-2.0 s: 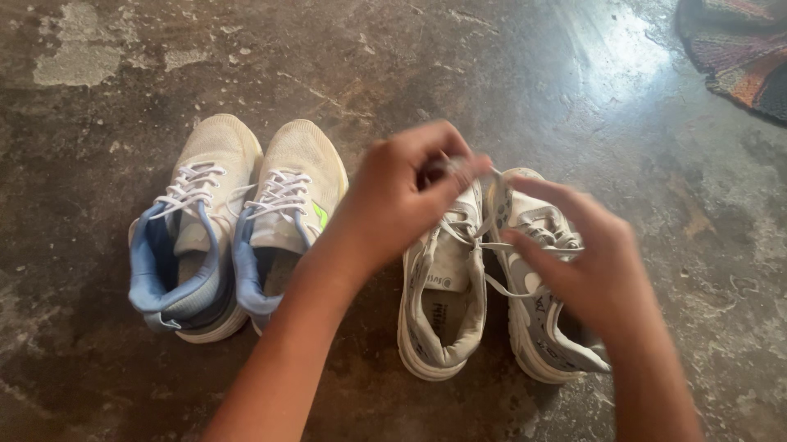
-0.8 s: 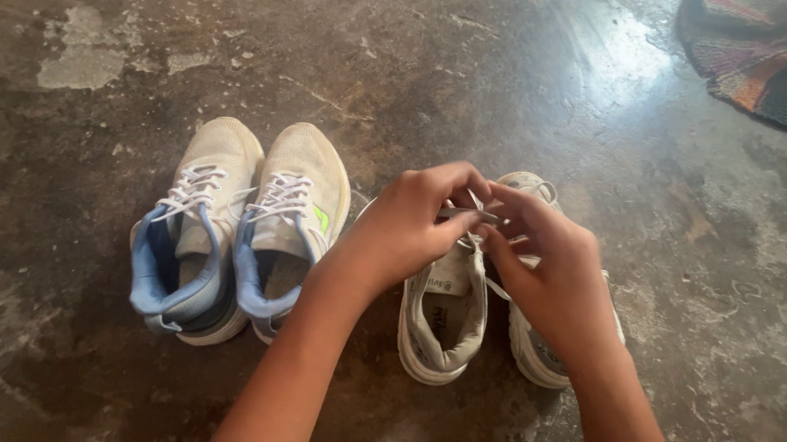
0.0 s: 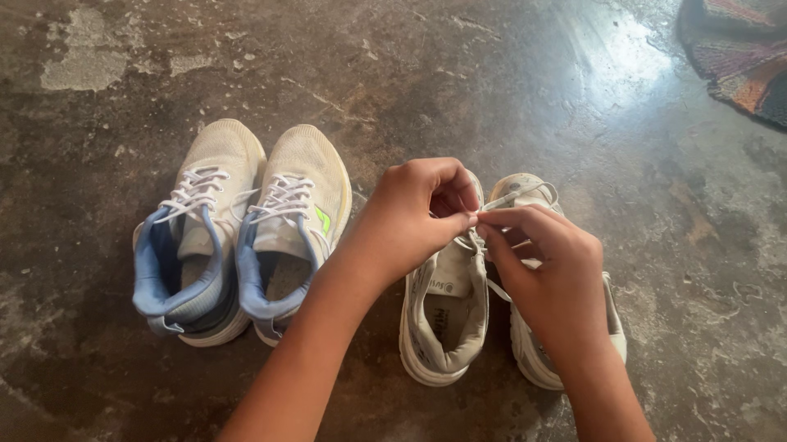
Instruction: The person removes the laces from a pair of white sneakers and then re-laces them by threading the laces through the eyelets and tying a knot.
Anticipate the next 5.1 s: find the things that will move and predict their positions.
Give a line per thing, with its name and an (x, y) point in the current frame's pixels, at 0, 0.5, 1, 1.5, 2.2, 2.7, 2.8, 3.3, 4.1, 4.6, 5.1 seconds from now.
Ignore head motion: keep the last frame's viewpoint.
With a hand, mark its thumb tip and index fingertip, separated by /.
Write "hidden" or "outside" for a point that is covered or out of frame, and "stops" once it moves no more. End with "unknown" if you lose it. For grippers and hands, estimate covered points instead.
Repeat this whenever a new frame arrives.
white shoelace: (475, 227) (451, 229) (448, 228) (446, 233) (460, 228) (448, 229) (448, 229) (451, 228) (458, 229) (456, 231) (451, 232)
left hand: (475, 215)/(469, 209) (432, 243)/(425, 236) (426, 236)/(423, 240) (420, 224)/(413, 232) (434, 212)/(407, 237) (392, 162)/(379, 173) (416, 192)/(396, 219) (408, 186)/(400, 198) (442, 227)/(424, 234) (438, 227)/(425, 237) (411, 192)/(406, 205)
right hand: (486, 230)/(483, 215) (451, 250)/(455, 239) (444, 247)/(447, 238) (449, 247)/(452, 233) (472, 257)/(487, 251) (480, 256)/(493, 257) (477, 256)/(494, 258) (482, 257)/(497, 267) (478, 255)/(498, 267) stops

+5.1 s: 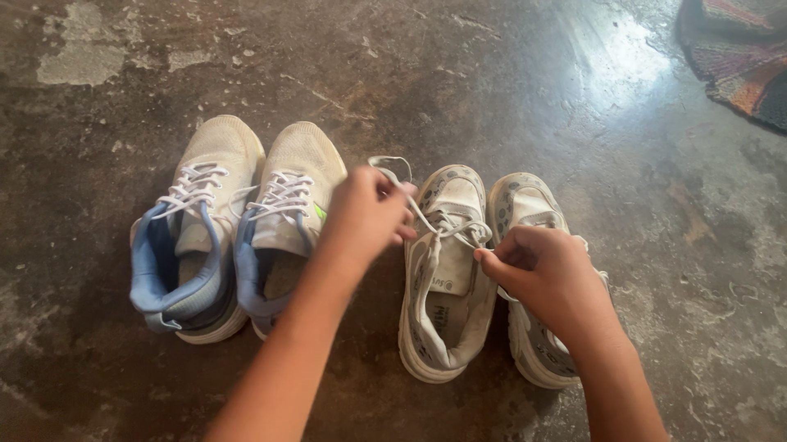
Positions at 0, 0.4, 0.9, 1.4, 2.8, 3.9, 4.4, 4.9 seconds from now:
white shoelace: (450, 230) (447, 230) (443, 229) (423, 224) (461, 231) (481, 249) stops
left hand: (411, 190)/(406, 202) (419, 209)/(411, 216) (396, 187)/(388, 195) (310, 105)/(321, 117) (462, 233)/(477, 199) (472, 254)/(462, 249) (475, 258)/(467, 255) (474, 261)/(466, 255)
right hand: (476, 255)/(499, 271) (482, 257)/(501, 268) (484, 258)/(505, 272) (482, 251)/(496, 264) (486, 244)/(478, 228) (489, 263)/(497, 229) (494, 259)/(504, 226) (495, 263)/(499, 232)

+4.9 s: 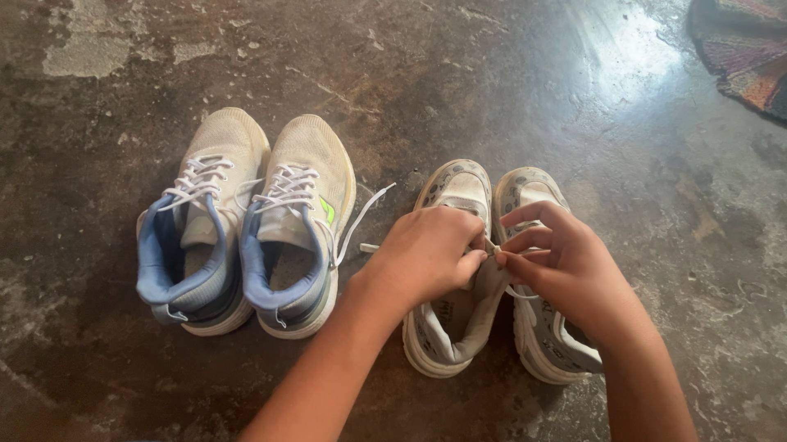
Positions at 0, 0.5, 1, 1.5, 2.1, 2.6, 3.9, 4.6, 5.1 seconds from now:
white shoelace: (489, 247) (498, 249) (497, 251) (498, 250) (506, 248) (473, 241) (486, 247) (491, 250) (480, 244)
left hand: (480, 256)/(471, 250) (483, 256)/(474, 251) (463, 270)/(483, 240) (467, 270)/(480, 243) (480, 285)/(473, 245) (448, 266)/(412, 204) (437, 258)/(404, 257) (432, 255)/(411, 274) (433, 255)/(411, 272)
right hand: (501, 258)/(505, 227) (510, 263)/(501, 233) (516, 255)/(528, 243) (532, 262)/(522, 242) (567, 249)/(564, 243) (499, 266)/(492, 249) (554, 275)/(555, 268) (564, 268)/(566, 261) (513, 263)/(508, 249)

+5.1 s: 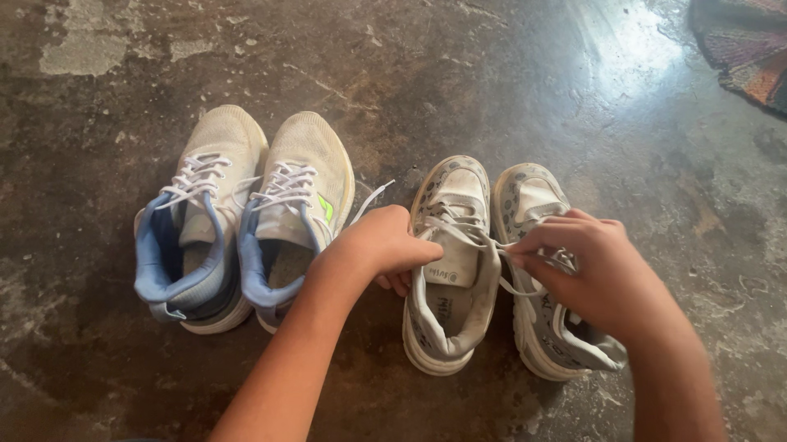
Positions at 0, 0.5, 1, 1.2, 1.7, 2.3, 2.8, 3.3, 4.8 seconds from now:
white shoelace: (477, 241) (492, 248) (492, 246) (491, 245) (486, 239) (492, 219) (474, 228) (443, 228) (454, 223)
left hand: (430, 253)/(408, 270) (426, 252)/(408, 272) (441, 257)/(412, 266) (444, 258)/(409, 264) (477, 208)/(499, 174) (478, 213)/(478, 210) (466, 227)/(450, 218) (432, 237)/(432, 241) (426, 202)/(420, 216)
right hand: (510, 260)/(505, 246) (565, 287)/(565, 285) (574, 230)/(567, 213) (562, 231)/(568, 228) (547, 222)/(538, 213) (549, 211)/(547, 198) (487, 227)/(486, 211) (447, 245)/(458, 238) (484, 258)/(506, 258)

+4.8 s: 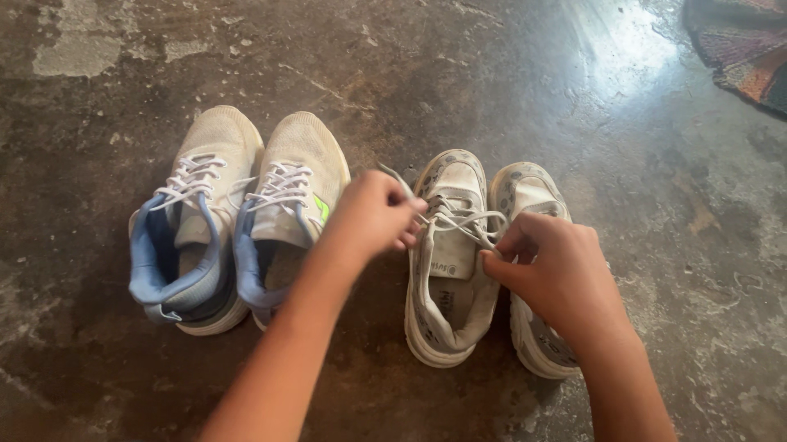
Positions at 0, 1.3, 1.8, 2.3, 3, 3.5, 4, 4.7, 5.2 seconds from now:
white shoelace: (453, 222) (434, 220) (473, 235) (486, 246) (484, 247) (491, 246) (496, 257) (500, 260) (506, 253)
left hand: (425, 201)/(418, 215) (371, 119)/(389, 123) (481, 236)/(478, 228) (488, 254)/(483, 245) (481, 256)/(472, 253) (477, 266)/(485, 227) (485, 285)/(479, 245) (490, 279)/(477, 251) (489, 286)/(476, 252)
right hand: (483, 257)/(504, 256) (506, 281)/(499, 252) (475, 269)/(483, 260) (491, 267)/(497, 266) (493, 264)/(489, 256) (503, 268)/(496, 253) (509, 260)/(512, 249) (503, 265)/(505, 255) (586, 259)/(582, 251)

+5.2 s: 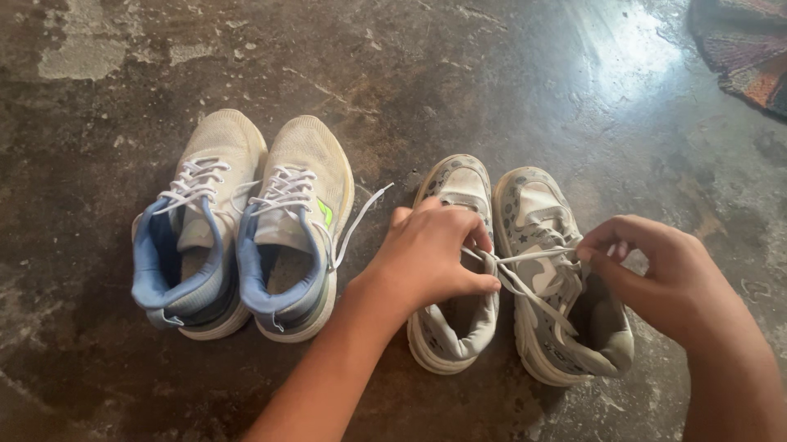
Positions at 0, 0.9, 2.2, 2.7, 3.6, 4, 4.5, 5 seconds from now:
white shoelace: (510, 258) (497, 250) (481, 241) (500, 243) (495, 221) (480, 231) (455, 236) (451, 239)
left hand: (494, 291)/(480, 256) (443, 269)/(454, 206) (453, 268)/(456, 201) (467, 193)/(475, 178) (487, 217)/(478, 216) (486, 229)/(460, 233) (440, 269)/(430, 254) (436, 264)/(434, 256)
right hand: (591, 265)/(588, 256) (567, 264)/(566, 261) (522, 261)/(548, 233) (626, 183)/(616, 175) (589, 195)/(583, 182) (485, 237)/(485, 221) (472, 254)/(474, 246) (456, 261)/(466, 255)

